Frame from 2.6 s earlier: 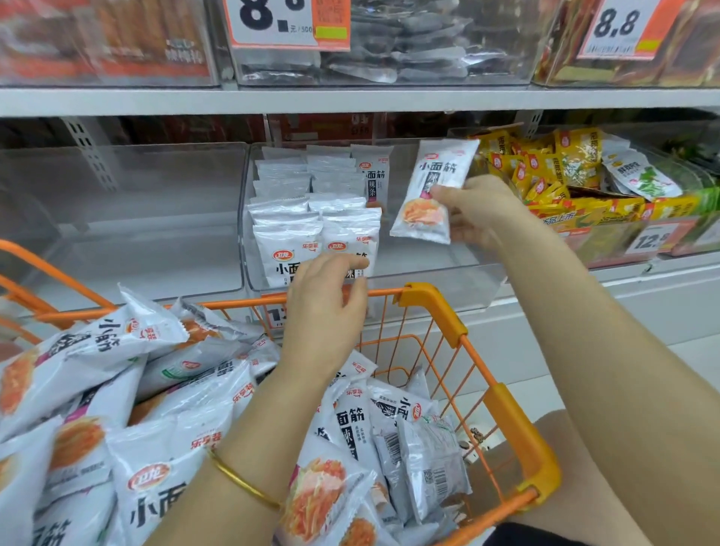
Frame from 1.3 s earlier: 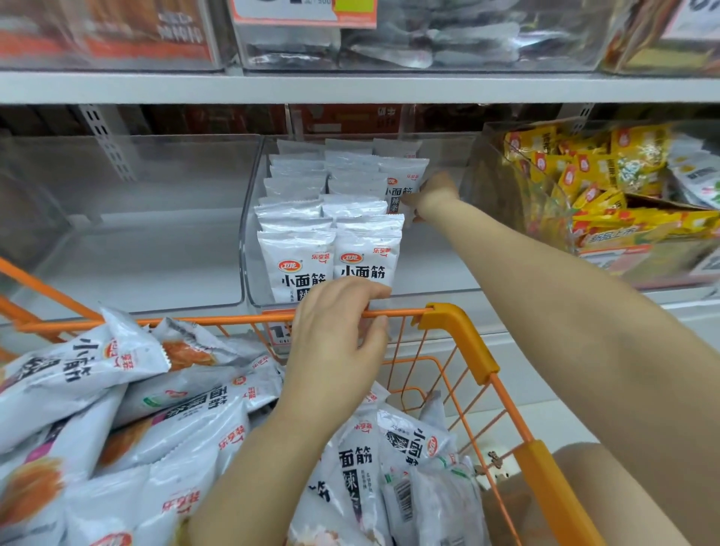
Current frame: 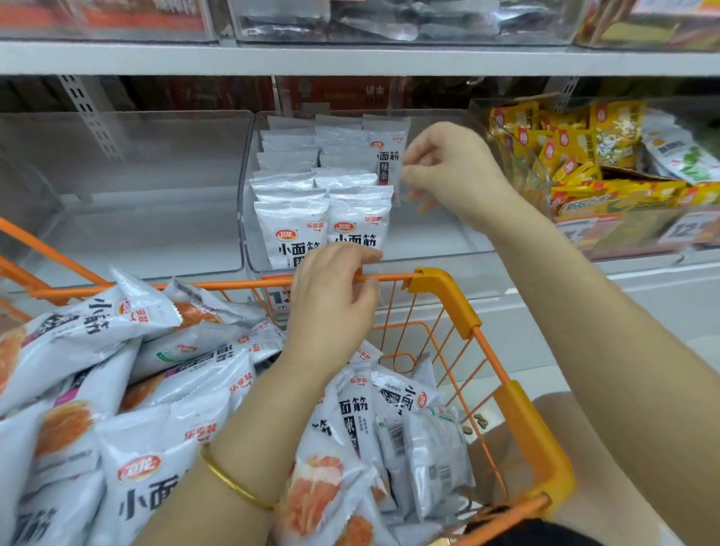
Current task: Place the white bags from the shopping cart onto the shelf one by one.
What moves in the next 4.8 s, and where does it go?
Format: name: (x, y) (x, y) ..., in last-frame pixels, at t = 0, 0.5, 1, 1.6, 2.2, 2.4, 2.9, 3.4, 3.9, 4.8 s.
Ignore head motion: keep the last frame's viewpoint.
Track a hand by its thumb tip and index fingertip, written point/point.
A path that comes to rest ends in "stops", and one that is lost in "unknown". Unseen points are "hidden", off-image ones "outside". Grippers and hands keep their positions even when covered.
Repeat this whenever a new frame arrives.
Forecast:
white snack bag: (438, 458) (428, 423) (422, 245) (382, 274) (383, 295) (383, 295) (386, 286) (384, 279) (387, 286) (403, 289)
left hand: (367, 276)/(380, 252) (368, 260)/(386, 242) (401, 245)/(409, 253) (358, 217)/(351, 216) (367, 212)/(360, 222) (370, 212)/(363, 222) (362, 208)/(364, 226) (317, 179)/(379, 208) (374, 221)/(384, 248) (359, 220)/(355, 248)
right hand: (409, 170)/(409, 162) (416, 408)/(407, 396) (456, 211)/(451, 220) (414, 326)/(406, 302) (410, 363)/(384, 325) (410, 362)/(385, 322) (411, 357)/(389, 312) (413, 339)/(391, 305) (410, 313)/(396, 285) (401, 344)/(389, 304)

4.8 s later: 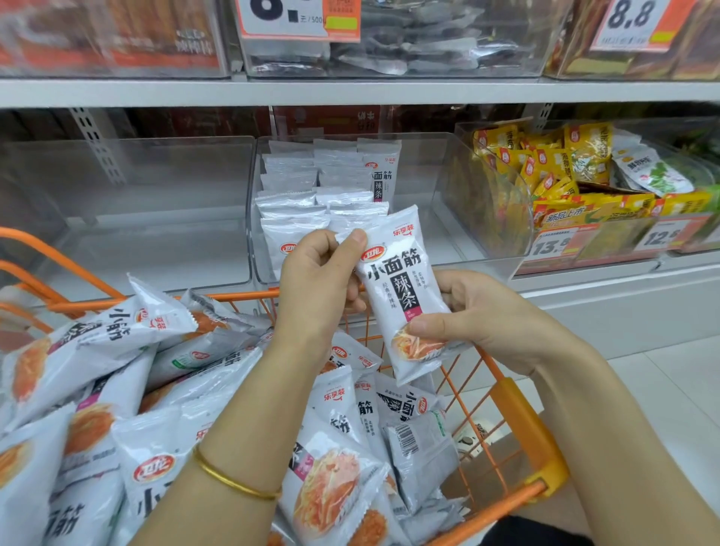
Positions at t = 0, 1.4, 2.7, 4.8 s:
white snack bag: (402, 293) (385, 183) (390, 185) hidden
white snack bag: (421, 456) (421, 456) (433, 299) (386, 185)
left hand: (360, 231)/(357, 257) (372, 278)/(382, 261) (382, 242)/(387, 236) (366, 282)/(377, 258)
right hand: (402, 342)/(389, 308) (389, 214)/(393, 207) (423, 260)/(422, 251) (387, 219)/(388, 212)

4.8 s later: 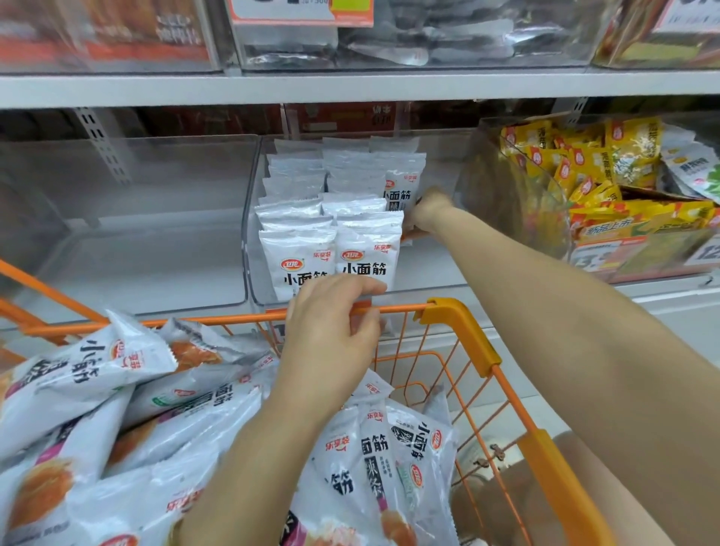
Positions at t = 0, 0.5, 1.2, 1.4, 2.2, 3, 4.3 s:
white snack bag: (402, 189) (409, 207) (409, 207) (409, 207) (409, 207) hidden hidden
white snack bag: (423, 459) (423, 459) (420, 443) (435, 421) (435, 283) (404, 208) (410, 219)
left hand: (375, 306)/(389, 279) (369, 305)/(389, 281) (366, 302)/(390, 279) (404, 305)/(417, 287) (392, 276)/(409, 279) (377, 312)/(383, 280) (372, 305)/(380, 273)
right hand: (401, 226)/(403, 218) (434, 240)/(430, 227) (410, 437)/(422, 430) (420, 410)/(433, 385) (419, 307)/(418, 293) (404, 228)/(409, 222) (428, 402)/(420, 395)

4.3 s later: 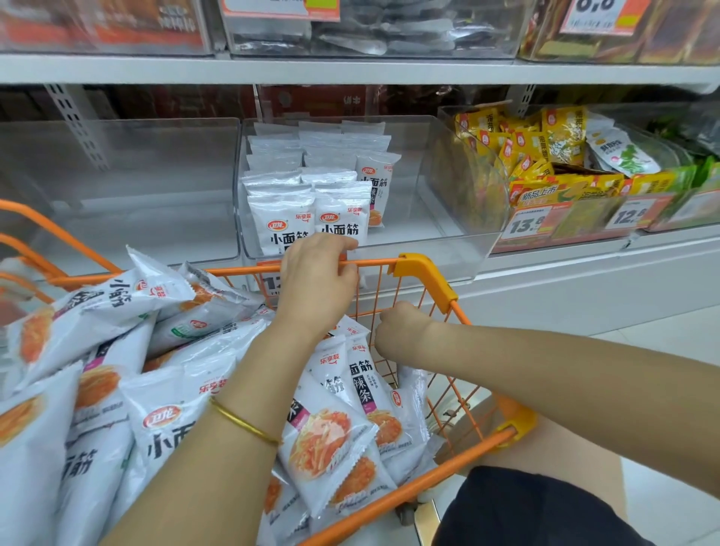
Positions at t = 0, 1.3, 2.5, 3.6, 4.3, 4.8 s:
white snack bag: (413, 388) (434, 156) (380, 187) (380, 187) (380, 187) hidden
white snack bag: (407, 419) (407, 419) (407, 419) (429, 248) (380, 242) (393, 194)
left hand: (347, 256)/(353, 231) (353, 234)/(351, 217) (345, 251)/(353, 230) (443, 295)/(408, 234) (369, 223)/(383, 226) (349, 250)/(357, 231)
right hand: (398, 347)/(392, 343) (414, 201)/(415, 187) (392, 218)/(391, 204) (432, 211)/(445, 216) (381, 254)/(375, 239) (394, 212)/(398, 202)

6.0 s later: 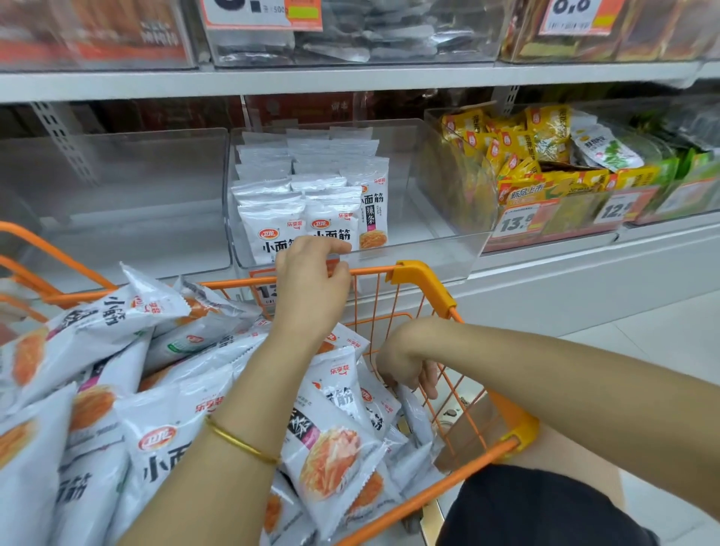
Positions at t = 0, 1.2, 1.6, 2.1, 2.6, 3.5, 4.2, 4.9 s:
white snack bag: (414, 411) (410, 207) (379, 206) (373, 210) (373, 210) (373, 210) hidden hidden
white snack bag: (336, 385) (336, 385) (336, 385) (336, 385) (354, 376) (420, 164) (382, 216) (379, 216)
left hand: (335, 258)/(349, 238) (356, 235)/(351, 214) (349, 255)/(352, 230) (345, 254)/(351, 228) (334, 244)/(344, 230) (335, 244)/(346, 230) (337, 251)/(350, 234) (334, 251)/(348, 233)
right hand: (412, 379)/(405, 371) (406, 218)/(403, 218) (378, 232)/(381, 219) (387, 210)/(403, 193) (354, 336)/(366, 335) (411, 177)/(419, 156) (389, 226)/(406, 212) (404, 395)/(408, 381)

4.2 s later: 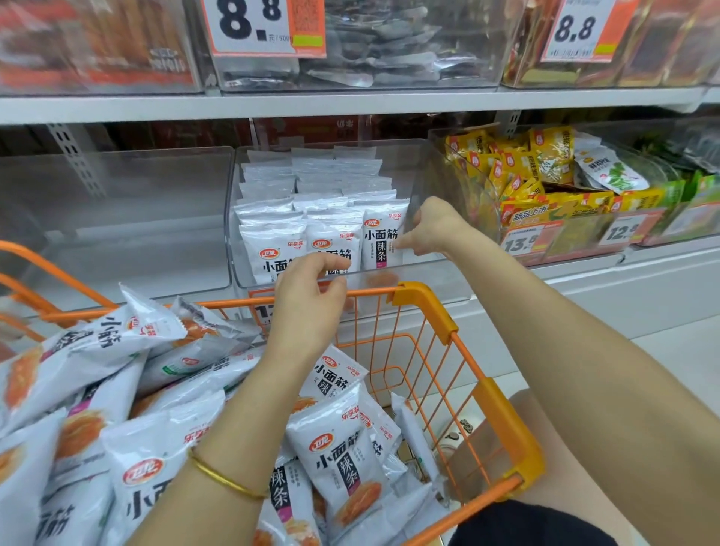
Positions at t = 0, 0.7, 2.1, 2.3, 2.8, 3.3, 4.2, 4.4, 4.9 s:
white snack bag: (416, 439) (420, 447) (421, 189) (384, 217) (387, 244) (387, 244) (387, 244) (387, 244) hidden
white snack bag: (340, 459) (340, 459) (340, 459) (340, 459) (340, 459) (344, 459) (411, 241) (416, 187) (392, 249)
left hand: (337, 273)/(350, 256) (334, 272)/(349, 255) (346, 257)/(355, 251) (345, 270)/(354, 256) (344, 273)/(355, 258) (338, 267)/(350, 256) (338, 245)/(343, 234) (345, 267)/(355, 246) (349, 277)/(355, 256)
right hand: (391, 246)/(408, 232) (404, 420)/(408, 404) (422, 221)/(421, 213) (406, 243)/(419, 237) (403, 271)/(414, 268) (351, 414)/(355, 401) (413, 235)/(412, 222) (419, 190)/(422, 167) (399, 257)/(405, 244)

